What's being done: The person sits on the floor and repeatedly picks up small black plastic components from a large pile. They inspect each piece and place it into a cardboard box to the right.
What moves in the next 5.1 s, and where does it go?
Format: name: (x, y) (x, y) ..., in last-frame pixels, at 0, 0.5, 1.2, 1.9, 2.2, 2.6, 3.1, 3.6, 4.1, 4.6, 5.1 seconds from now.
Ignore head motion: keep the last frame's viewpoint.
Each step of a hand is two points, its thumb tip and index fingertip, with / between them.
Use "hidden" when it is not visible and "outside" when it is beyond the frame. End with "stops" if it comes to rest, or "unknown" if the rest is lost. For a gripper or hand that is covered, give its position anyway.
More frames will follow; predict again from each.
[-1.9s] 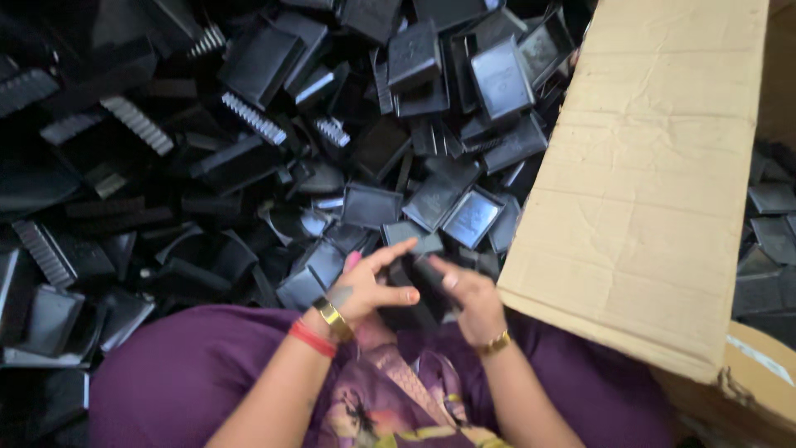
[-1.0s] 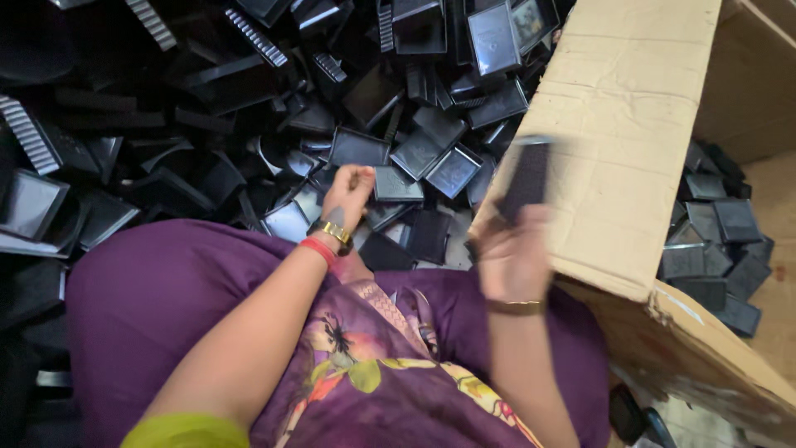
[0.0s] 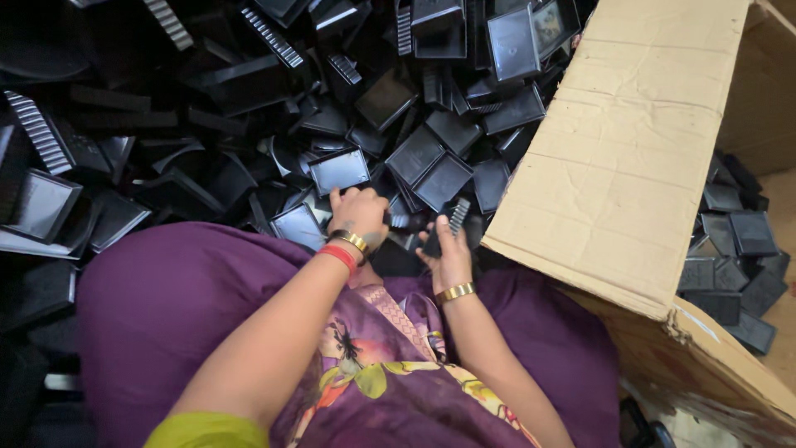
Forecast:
black ribbed plastic case half: (448, 227) (452, 220) (439, 220) (421, 217) (431, 213) (422, 210) (543, 184) hidden hidden hidden hidden
black plastic case tray: (340, 171) (374, 185) (413, 209) (412, 212) (413, 214) (408, 209) (547, 191) hidden hidden hidden hidden
black plastic case half: hidden hidden hidden hidden hidden hidden hidden (407, 253) (396, 197) (416, 222) (416, 217)
left hand: (379, 226)/(386, 212) (394, 193)/(377, 175) (420, 215)/(399, 190) (412, 211)/(411, 182) (411, 208)/(413, 179) (417, 199)/(399, 179) (401, 187)/(394, 187) (425, 215)/(429, 205) (409, 180)/(394, 170) (426, 231)/(424, 186) (415, 216)/(413, 174)
right hand: (446, 219)/(442, 218) (446, 218)/(452, 205) (452, 221)/(439, 207) (410, 238)/(425, 202) (439, 228)/(434, 201) (413, 240)/(425, 203) (539, 224)/(494, 208) (418, 235)/(414, 217) (442, 219)/(471, 208) (442, 225)/(443, 220) (432, 229)/(434, 204)

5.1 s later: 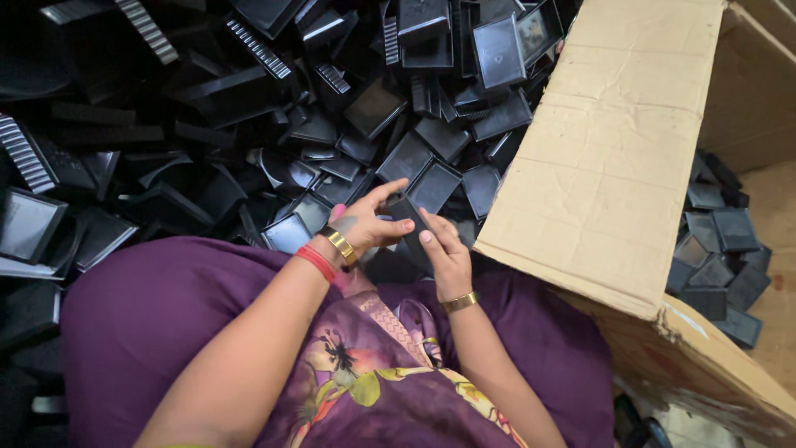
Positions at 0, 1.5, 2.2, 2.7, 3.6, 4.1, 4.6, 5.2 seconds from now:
black plastic case half: (408, 224) (391, 254) hidden hidden hidden hidden hidden hidden
black plastic case: hidden hidden hidden (388, 229) (404, 222) (384, 247) hidden hidden
left hand: (406, 224)/(404, 182) (385, 225)/(399, 211) (430, 196)/(425, 181) (390, 220)/(385, 200) (402, 226)/(391, 183) (380, 195)/(363, 218) (384, 257)/(386, 250) (394, 214)/(376, 210)
right hand: (423, 236)/(425, 211) (395, 245)/(379, 243) (457, 219)/(453, 220) (396, 234)/(400, 213) (425, 221)/(417, 206) (381, 250)/(383, 255) (559, 221)/(505, 192) (415, 233)/(411, 222)

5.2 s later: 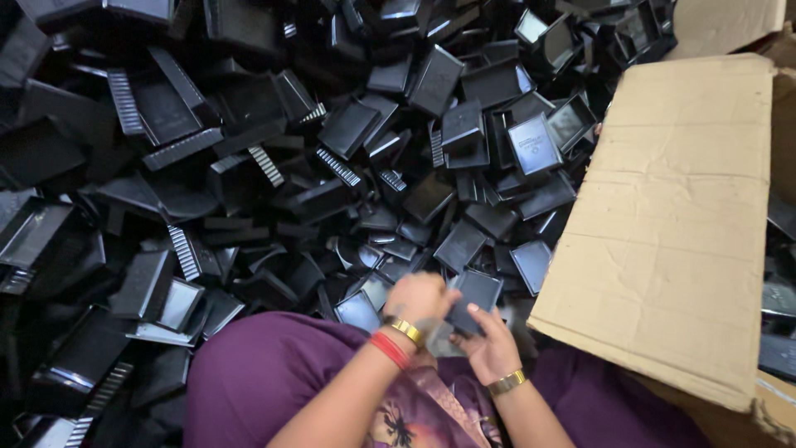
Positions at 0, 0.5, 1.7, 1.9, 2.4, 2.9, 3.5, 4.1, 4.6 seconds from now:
black ribbed plastic case half: (474, 302) (459, 307) (459, 299) (458, 292) (442, 296) (596, 177) stops
black ribbed plastic case half: hidden hidden (376, 258) (376, 258) (376, 258) (375, 249) (466, 313) (430, 317) (465, 293)
left hand: (453, 292)/(436, 288) (366, 182)/(367, 174) (412, 317)/(420, 294) (425, 297)/(405, 250) (426, 279)/(421, 266) (396, 261)/(374, 251) (380, 313)/(373, 301) (407, 290)/(402, 263) (425, 294)/(404, 267)
right hand: (475, 310)/(471, 299) (468, 309)/(460, 303) (478, 298)/(466, 291) (475, 303)/(467, 284) (437, 321)/(448, 296) (511, 297)/(494, 282) (486, 303)/(475, 283) (423, 341)/(429, 309) (475, 299)/(470, 281)

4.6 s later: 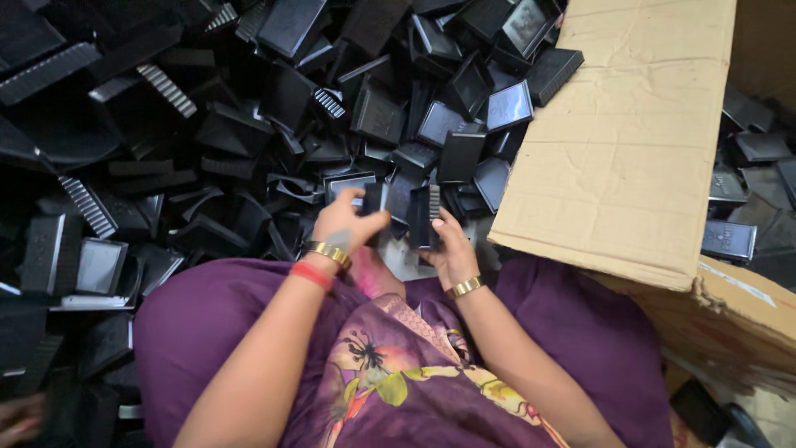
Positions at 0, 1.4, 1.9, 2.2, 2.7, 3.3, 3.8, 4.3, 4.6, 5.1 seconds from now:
black ribbed plastic case half: hidden (352, 185) (430, 241) (426, 241) (437, 229) (419, 230) (404, 233) (657, 151) hidden hidden
black plastic case tray: hidden hidden hidden hidden (380, 208) (402, 239) (396, 236) (657, 151) hidden hidden
left hand: (387, 223)/(363, 199) (390, 237)/(373, 203) (367, 213)/(365, 212) (328, 193)/(307, 174) (356, 197)/(350, 187) (404, 224)/(402, 200) (400, 219)/(388, 211) (341, 188)/(315, 176) (326, 202)/(308, 182) (384, 209)/(380, 206)
right hand: (437, 221)/(432, 205) (440, 233)/(426, 229) (428, 241)/(431, 204) (432, 229)/(421, 231) (435, 223)/(436, 207) (422, 235)/(422, 213) (397, 271)/(410, 226) (590, 206)/(548, 183) (492, 210)/(472, 209) (418, 225)/(395, 228)

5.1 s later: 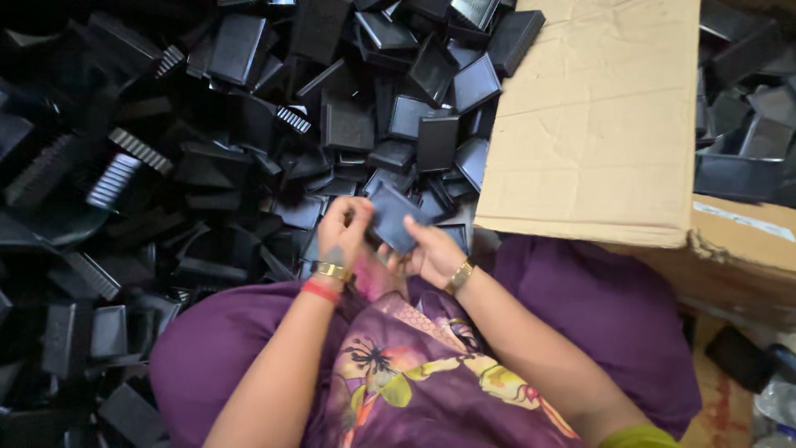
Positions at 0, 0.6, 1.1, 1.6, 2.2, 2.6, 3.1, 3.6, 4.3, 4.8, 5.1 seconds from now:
black plastic case tray: (397, 218) (427, 204) (421, 201) (406, 205) (402, 222) (683, 110) hidden hidden hidden hidden hidden
black ribbed plastic case half: hidden (410, 230) (413, 236) (392, 218) (405, 217) (683, 110) hidden hidden hidden hidden hidden
black plastic case half: hidden hidden hidden hidden hidden hidden (373, 188) (401, 207) (426, 221) (390, 224) (414, 225)
black plastic case tray: hidden hidden hidden hidden hidden hidden hidden hidden (340, 123) (347, 225) (398, 221)
left hand: (374, 209)/(371, 207) (417, 243)/(406, 215) (415, 238)/(399, 198) (408, 237)/(387, 175) (394, 213)/(389, 199) (402, 231)/(375, 204) (372, 208)/(362, 188) (380, 209)/(375, 202) (366, 170)/(369, 134) (370, 233)/(331, 190) (409, 240)/(391, 185)
right hand: (411, 219)/(391, 226) (420, 218)/(431, 190) (430, 214)/(432, 188) (424, 220)/(416, 199) (403, 236)/(411, 206) (599, 176)/(577, 150) (415, 236)/(416, 210) (419, 224)/(418, 200) (438, 209)/(415, 222) (397, 233)/(390, 212) (419, 223)/(411, 202)

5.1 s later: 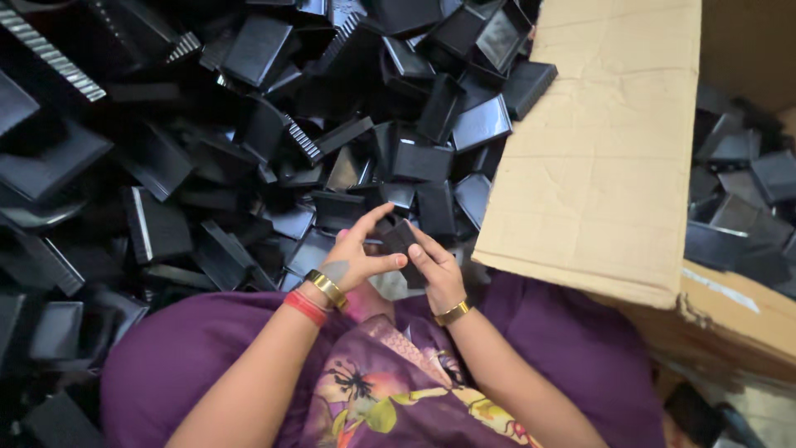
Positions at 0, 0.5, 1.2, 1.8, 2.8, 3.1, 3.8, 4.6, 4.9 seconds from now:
black plastic case half: hidden hidden (382, 226) (398, 233) (402, 232) (419, 212) hidden hidden hidden
black plastic case tray: hidden hidden (419, 257) (424, 251) (408, 236) (419, 212) hidden hidden hidden
black ribbed plastic case half: hidden hidden hidden (348, 179) (348, 179) (342, 177) (433, 219) (428, 232) (426, 234)
left hand: (400, 264)/(388, 206) (372, 207)/(361, 215) (371, 207)/(362, 199) (393, 207)/(392, 196) (402, 214)/(379, 204) (363, 186)/(358, 189) (419, 263)/(425, 249) (343, 224)/(340, 222) (346, 220)/(339, 212)
right hand: (411, 248)/(405, 225) (405, 250)/(407, 248) (408, 252)/(414, 226) (440, 225)/(414, 223) (406, 254)/(409, 229) (447, 234)/(430, 237) (456, 225)/(414, 229) (436, 228)/(422, 235) (435, 228)/(421, 236)

